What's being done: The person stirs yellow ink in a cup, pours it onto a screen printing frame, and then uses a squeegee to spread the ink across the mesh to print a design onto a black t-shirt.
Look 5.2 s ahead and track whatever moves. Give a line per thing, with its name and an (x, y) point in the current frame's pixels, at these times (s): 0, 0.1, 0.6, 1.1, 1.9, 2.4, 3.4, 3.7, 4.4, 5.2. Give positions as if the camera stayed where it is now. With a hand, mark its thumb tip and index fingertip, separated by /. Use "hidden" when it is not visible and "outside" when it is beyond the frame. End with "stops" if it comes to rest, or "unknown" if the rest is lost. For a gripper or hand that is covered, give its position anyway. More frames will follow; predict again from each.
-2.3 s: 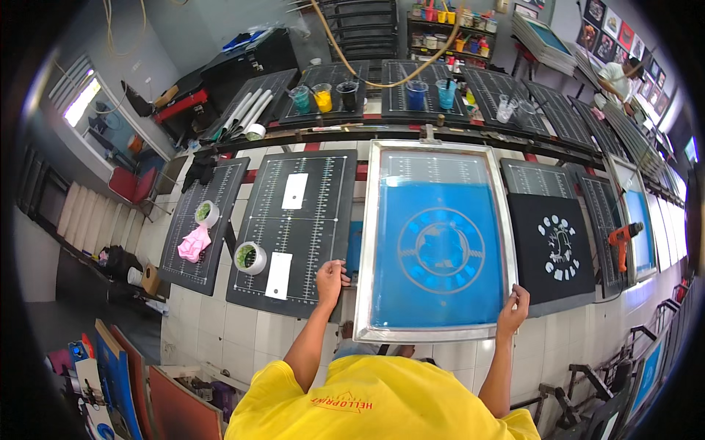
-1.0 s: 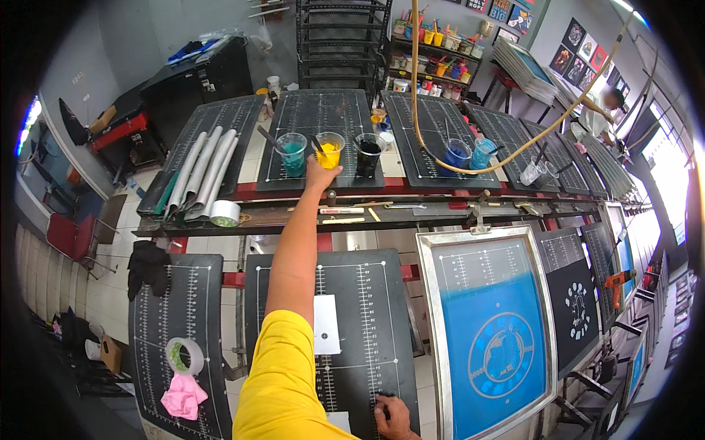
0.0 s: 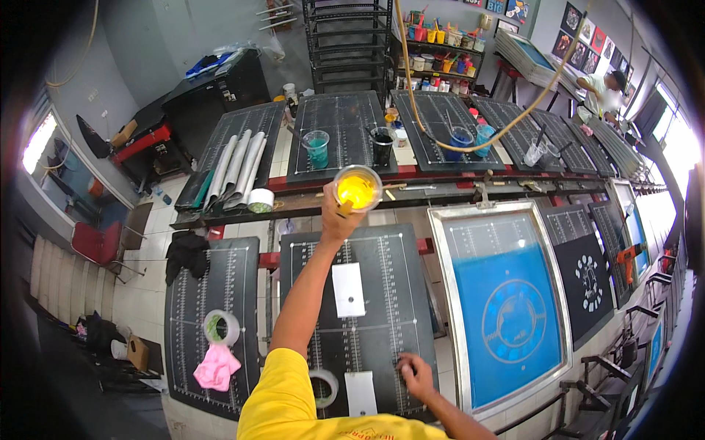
clear plastic cup of yellow ink: (357, 189) (368, 223) (474, 407) (515, 431) outside (537, 436) outside outside outside outside
metal ink spatula: (346, 207) (365, 247) outside outside hidden hidden outside outside hidden hidden
left hand: (365, 203)/(345, 181) (371, 229)/(353, 206) (439, 376)/(433, 353) (476, 397)/(473, 380) (496, 405)/(501, 396) (493, 402)/(496, 389) outside/(486, 410) (470, 439)/(484, 406) (476, 437)/(492, 401) (481, 429)/(493, 404)
right hand: (402, 366)/(400, 358) (411, 355)/(405, 350) (470, 408)/(473, 399) (510, 413)/(514, 412) (534, 425)/(540, 426) (533, 415)/(540, 414) (540, 414)/(539, 415) (540, 413)/(541, 413) (545, 422)/(548, 422) (545, 423)/(552, 424)

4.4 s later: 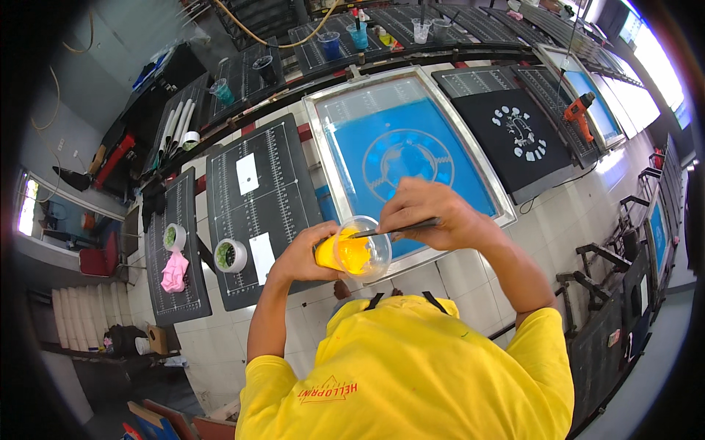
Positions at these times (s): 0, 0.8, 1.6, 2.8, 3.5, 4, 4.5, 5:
clear plastic cup of yellow ink: (355, 250) (352, 248) (346, 240) (343, 244) (364, 240) (367, 241) (364, 243) (362, 214)
metal ink spatula: (391, 229) (394, 233) (372, 265) (374, 260) (398, 237) (394, 248) (400, 249) (397, 207)
left hand: (344, 279)/(351, 230) (353, 270)/(345, 229) (358, 254)/(340, 220) (360, 252)/(344, 222) (375, 254)/(358, 221) (378, 253)/(361, 224) (376, 255)/(359, 225) (374, 229)/(360, 199)
right hand: (396, 239)/(382, 229) (399, 243)/(391, 234) (370, 269)/(361, 261) (379, 265)/(373, 257) (393, 240)/(392, 233) (387, 248)/(385, 241) (398, 255)/(396, 245) (391, 217)/(389, 209)

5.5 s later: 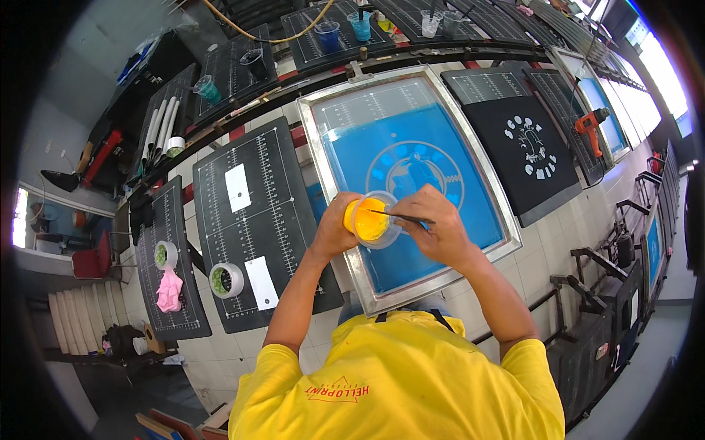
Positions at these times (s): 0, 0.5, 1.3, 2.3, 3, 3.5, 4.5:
clear plastic cup of yellow ink: (371, 219) (381, 169) (400, 123) (403, 117) (344, 136) (344, 138) (400, 118)
metal ink spatula: (397, 216) (408, 167) (439, 116) (435, 111) (377, 122) (377, 128) (456, 122)
left hand: (374, 232)/(364, 199) (373, 181)/(374, 145) (386, 129)/(393, 106) (388, 123)/(393, 103) (331, 145)/(330, 125) (330, 148)/(330, 127) (405, 131)/(386, 113)
right hand: (397, 228)/(393, 216) (432, 178)/(424, 170) (457, 129)/(451, 122) (453, 123)/(446, 117) (401, 129)/(395, 124) (402, 132)/(397, 128) (483, 140)/(477, 133)

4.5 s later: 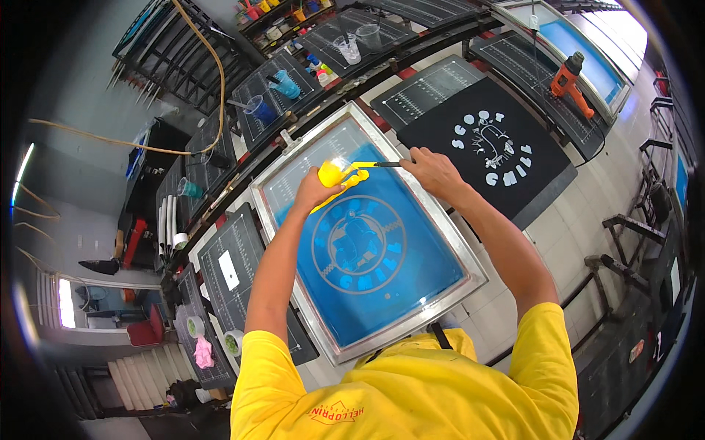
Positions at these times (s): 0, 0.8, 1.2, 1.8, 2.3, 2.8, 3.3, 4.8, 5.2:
clear plastic cup of yellow ink: (335, 174) (304, 192) (292, 209) (329, 194) (290, 217) (262, 233) (318, 199) (399, 28) (394, 29)
metal ink spatula: (378, 165) (386, 178) (386, 179) (356, 193) (289, 209) (256, 226) (274, 187) (382, 12) (377, 13)
left hand: (341, 187)/(322, 174) (290, 192)/(322, 189) (300, 217)/(306, 198) (346, 200)/(324, 188) (319, 216)/(299, 206) (289, 238)/(278, 225) (329, 205)/(323, 181) (408, 36)/(394, 26) (402, 37)/(389, 27)
right hand: (416, 171)/(407, 166) (418, 191)/(414, 187) (418, 193)/(416, 190) (404, 188)/(398, 181) (381, 190)/(380, 173) (369, 268)/(365, 256) (486, 277)/(482, 266) (590, 265)/(590, 264) (596, 263)/(595, 265)

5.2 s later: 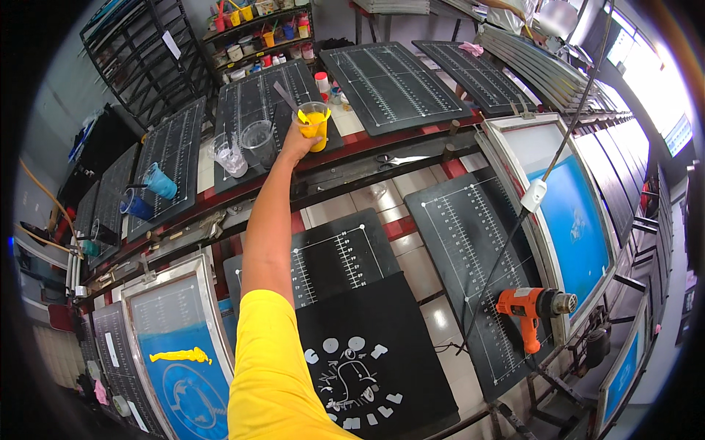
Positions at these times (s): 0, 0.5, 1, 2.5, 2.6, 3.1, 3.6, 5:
metal ink spatula: (289, 100) (280, 110) (279, 119) hidden hidden hidden hidden hidden
metal squeegee with green blade: (72, 263) (72, 263) (72, 263) (72, 263) (72, 263) (72, 263) (72, 263) (71, 279)
left hand: (321, 140)/(311, 116) (313, 154)/(308, 143) (294, 264)/(289, 241) outside outside (113, 424)/(113, 419) (76, 338)/(76, 331) (72, 292)/(77, 291)
right hand: outside outside (470, 439)/(473, 429) outside outside (127, 402)/(127, 399) (114, 392)/(113, 389) (79, 335)/(80, 332)

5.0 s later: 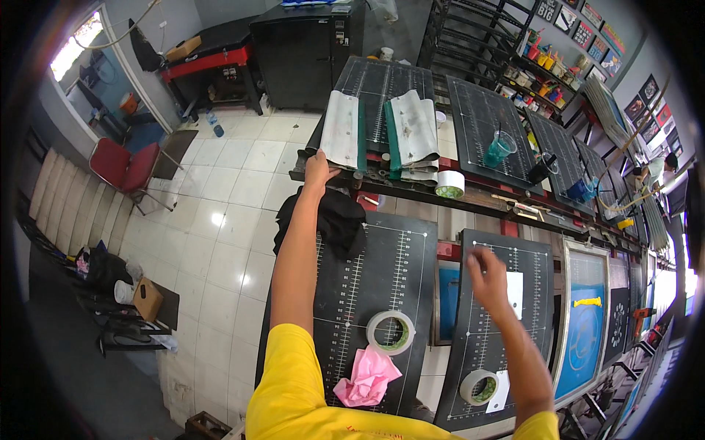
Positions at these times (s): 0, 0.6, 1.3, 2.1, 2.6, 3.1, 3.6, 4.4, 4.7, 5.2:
metal squeegee with green blade: (410, 130) (410, 131) (486, 216) (506, 392) (469, 417) (471, 403) (484, 413) (620, 380) (638, 370) (585, 376)
pink cloth rag: (368, 378) (368, 378) (374, 375) (519, 420) outside (469, 405) (473, 370) (522, 411) (505, 423) (552, 438)
left hand: (323, 149)/(334, 155) (297, 166)/(304, 166) (364, 388)/(350, 379) (502, 419)/(511, 399) outside/(468, 427) (450, 408)/(444, 392) (448, 386)/(421, 354) (516, 403)/(509, 401) (490, 414)/(491, 412) (536, 435)/(559, 434)
right hand: (471, 258)/(471, 253) (424, 142)/(441, 148) (503, 264)/(499, 254) (490, 412)/(496, 392) (467, 435)/(474, 420) (463, 430)/(475, 418) (470, 439)/(487, 427) (578, 418)/(586, 402) (606, 390)/(611, 373) (585, 372)/(575, 358)

